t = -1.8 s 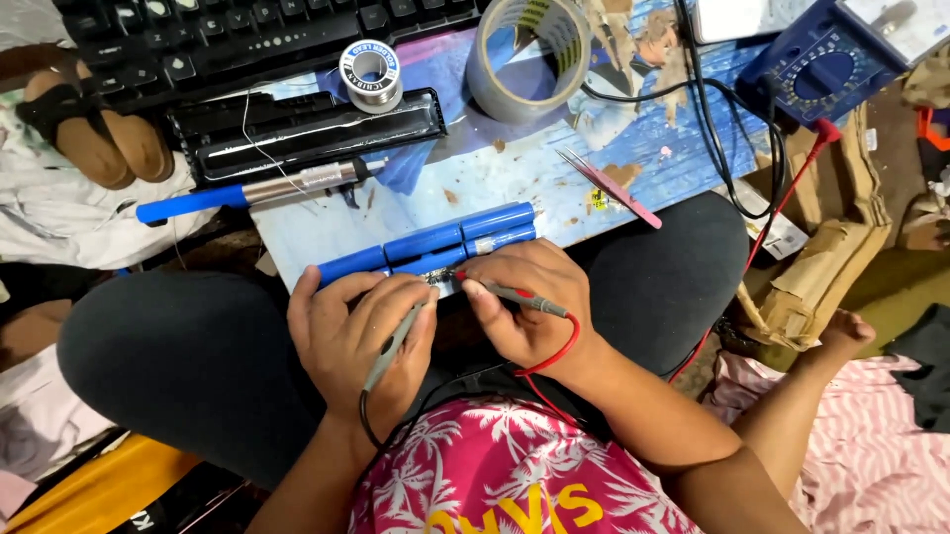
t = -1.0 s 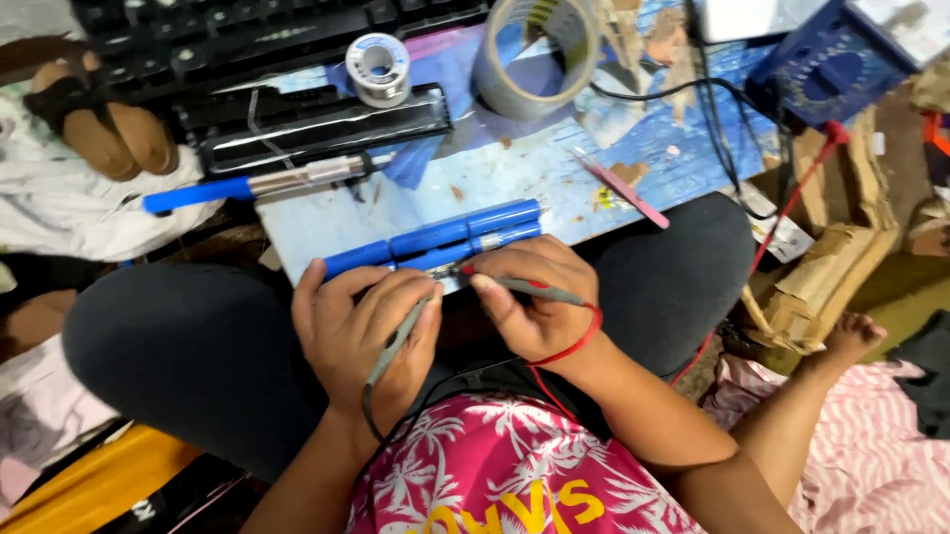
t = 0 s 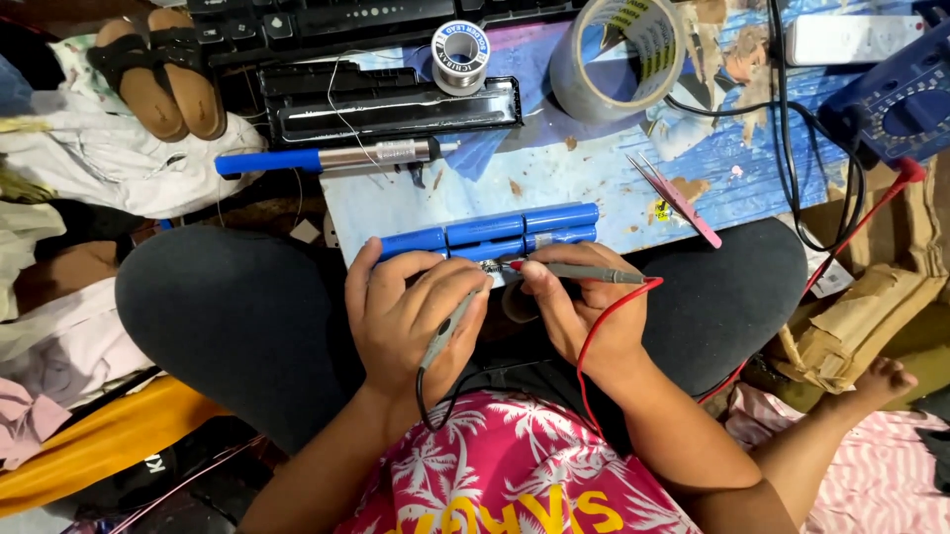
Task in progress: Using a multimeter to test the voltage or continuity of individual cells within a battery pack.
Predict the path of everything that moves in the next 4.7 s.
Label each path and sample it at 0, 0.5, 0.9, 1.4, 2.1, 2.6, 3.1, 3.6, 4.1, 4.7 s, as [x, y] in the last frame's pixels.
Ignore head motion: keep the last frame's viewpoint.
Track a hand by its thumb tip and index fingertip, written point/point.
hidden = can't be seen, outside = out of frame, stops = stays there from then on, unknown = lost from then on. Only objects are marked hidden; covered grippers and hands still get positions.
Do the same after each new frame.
left hand: [472, 264]/[482, 265] [489, 280]/[482, 270] [497, 262]/[493, 265] [500, 268]/[495, 271] [487, 274]/[479, 272] stops

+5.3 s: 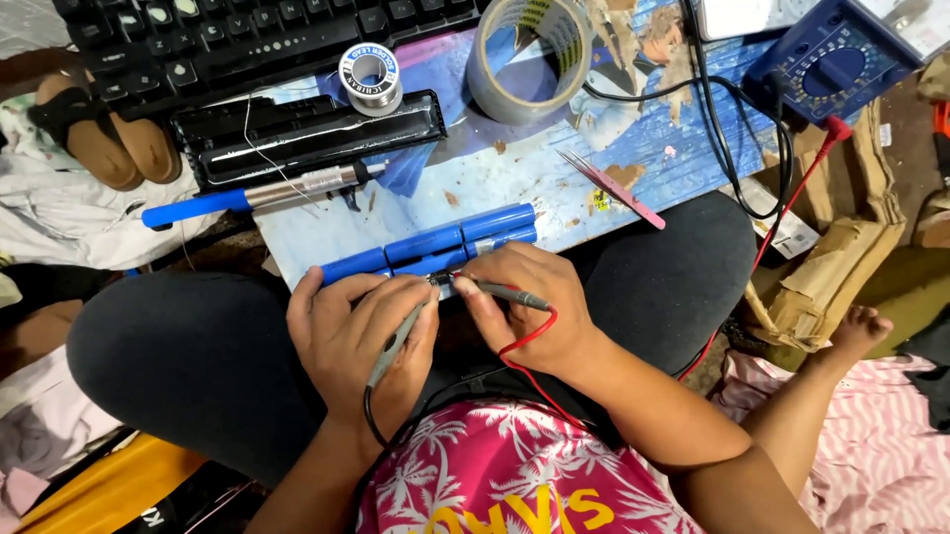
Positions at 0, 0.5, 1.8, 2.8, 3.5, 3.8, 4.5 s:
left hand: [439, 298]/[439, 285] [445, 298]/[442, 282] [453, 310]/[444, 288] [434, 291]/[426, 290] [426, 290]/[423, 288] [404, 278]/[417, 286] [431, 288]/[429, 293]

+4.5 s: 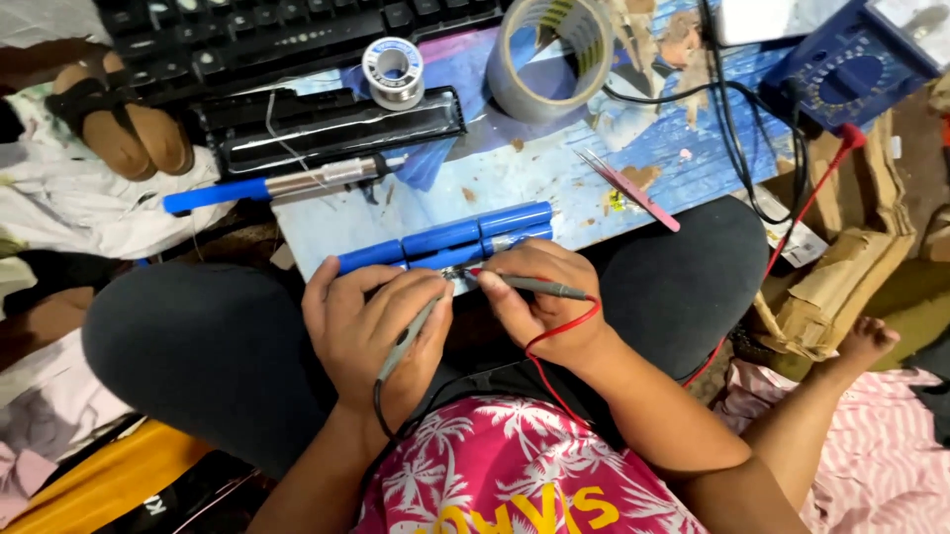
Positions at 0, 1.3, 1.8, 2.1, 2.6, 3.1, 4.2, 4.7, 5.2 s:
grey multimeter probe with red lead: [528, 283] [559, 375] [611, 290] [598, 276] [592, 283] [620, 296] [538, 285] [528, 295] [524, 295]
grey multimeter probe with black lead: [410, 335] [413, 331] [398, 324] [382, 305] [364, 313] [384, 332] [382, 327] [370, 336] [376, 333]
blue battery cell pack: [444, 248] [444, 248] [443, 243] [438, 232] stops
left hand: [445, 283]/[443, 287] [450, 279]/[434, 271] [455, 279]/[430, 268] [440, 266]/[426, 266] [431, 270]/[418, 274] [440, 274]/[430, 277] [428, 273]/[416, 283] stops
right hand: [478, 273]/[483, 272] [513, 356]/[515, 342] [575, 259]/[576, 250] [564, 251]/[574, 242] [552, 260]/[567, 249] [571, 281]/[575, 249] [486, 287]/[483, 260] [477, 288]/[481, 268] [476, 288]/[480, 267]

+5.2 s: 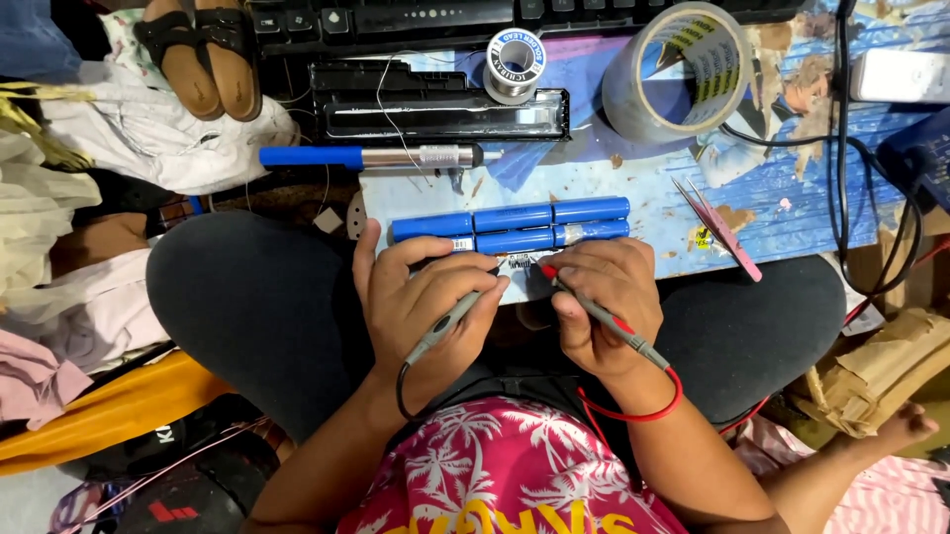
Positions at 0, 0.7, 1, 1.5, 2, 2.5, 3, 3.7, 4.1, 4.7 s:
grey multimeter probe with red lead: [603, 316] [597, 315] [602, 304] [610, 288] [604, 300] [601, 298] [606, 295] [604, 291] [627, 300] [538, 400]
grey multimeter probe with black lead: [445, 323] [445, 320] [447, 318] [448, 320] [463, 325] [474, 320] [469, 323] [470, 319] [462, 338] [524, 416]
left hand: [508, 274]/[494, 288] [507, 269]/[497, 283] [509, 271]/[499, 286] [509, 270]/[497, 287] [513, 278]/[506, 286] [511, 275]/[507, 281] [509, 280]/[506, 280] [508, 272]/[509, 286] [518, 286]/[500, 291] [550, 397]/[550, 352]
right hand: [555, 299]/[559, 278] [551, 295]/[550, 276] [558, 283]/[550, 268] [556, 274]/[551, 265] [553, 281]/[553, 267] [552, 281]/[549, 263] [565, 283]/[549, 276] [567, 279]/[551, 266] [584, 291]/[573, 271] [537, 401]/[537, 362]

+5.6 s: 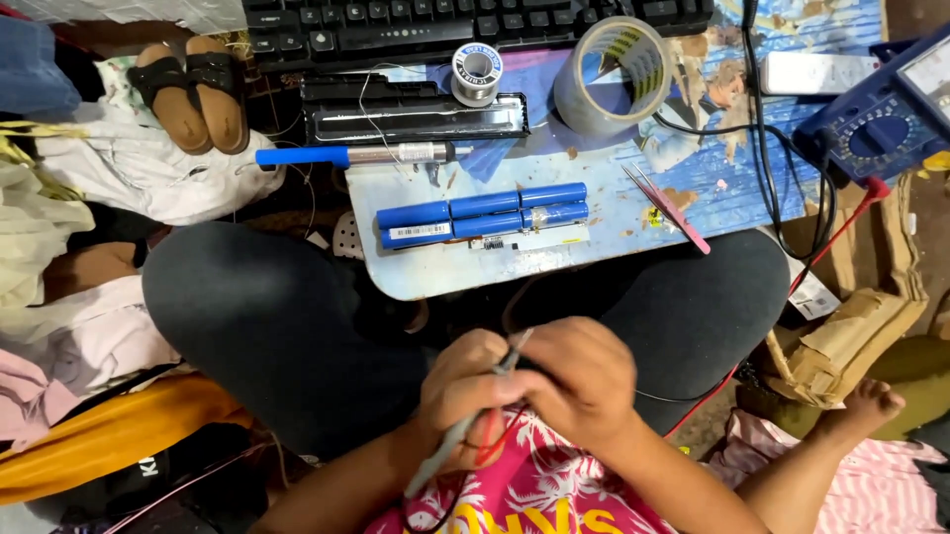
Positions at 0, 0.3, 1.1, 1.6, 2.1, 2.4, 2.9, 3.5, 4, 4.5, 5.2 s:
grey multimeter probe with red lead: [496, 408] [537, 381] [418, 296] [444, 277] stops
grey multimeter probe with black lead: [468, 417] [550, 406] [589, 289] [568, 289] [565, 285] [566, 286] [565, 286] [563, 279] stops
left hand: [497, 426]/[521, 384] [555, 377]/[586, 342] [474, 315]/[436, 277] [465, 279]/[473, 270] [468, 267]/[468, 267] [464, 267]/[466, 266] [461, 269]/[460, 269] [464, 271]/[460, 274] [451, 275]/[455, 271] [465, 268]/[460, 273] [464, 265]/[460, 273]
right hand: [515, 377]/[514, 346] [549, 383]/[535, 313] [536, 280]/[544, 264] [521, 268]/[521, 263] [521, 262]/[519, 262] [521, 261]/[517, 261] [520, 264]/[517, 263] [524, 260]/[516, 262] [528, 257]/[527, 261] [530, 255]/[521, 260] [529, 255]/[519, 258]

